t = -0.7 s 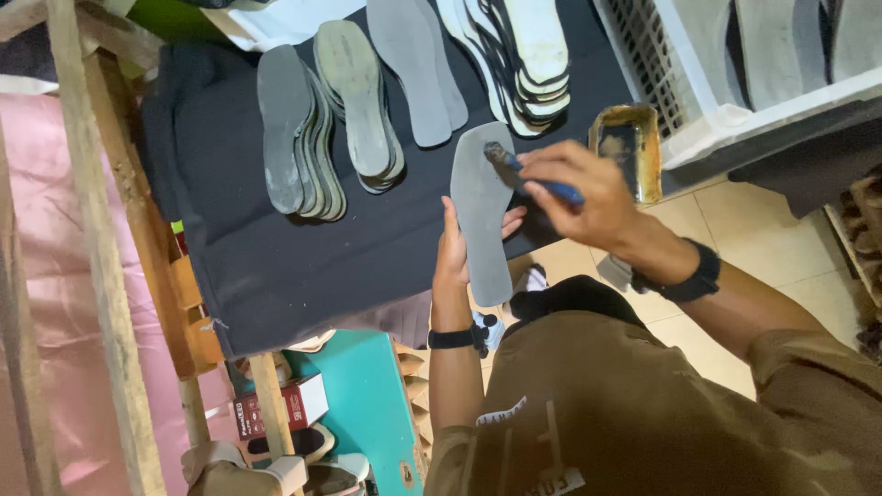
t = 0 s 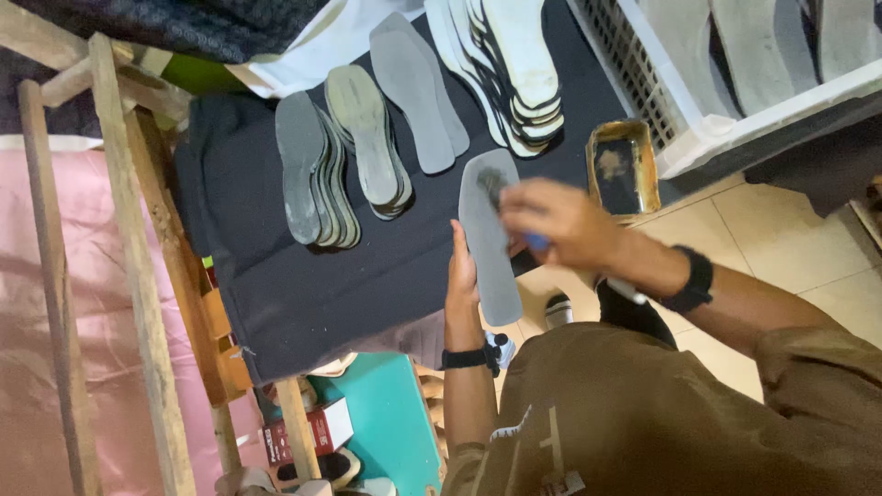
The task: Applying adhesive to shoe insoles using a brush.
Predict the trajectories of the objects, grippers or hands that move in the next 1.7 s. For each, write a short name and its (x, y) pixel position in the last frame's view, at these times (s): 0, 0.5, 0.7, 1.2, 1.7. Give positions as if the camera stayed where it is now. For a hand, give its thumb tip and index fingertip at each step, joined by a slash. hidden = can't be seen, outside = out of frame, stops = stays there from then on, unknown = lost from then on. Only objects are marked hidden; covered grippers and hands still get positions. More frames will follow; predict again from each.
blue-handled glue brush: (515, 218) (534, 196) (516, 263) (515, 248) (543, 204)
right hand: (517, 231)/(509, 220) (519, 215)/(519, 196) (518, 273)/(510, 256) (514, 260)/(507, 247) (550, 235)/(532, 215)

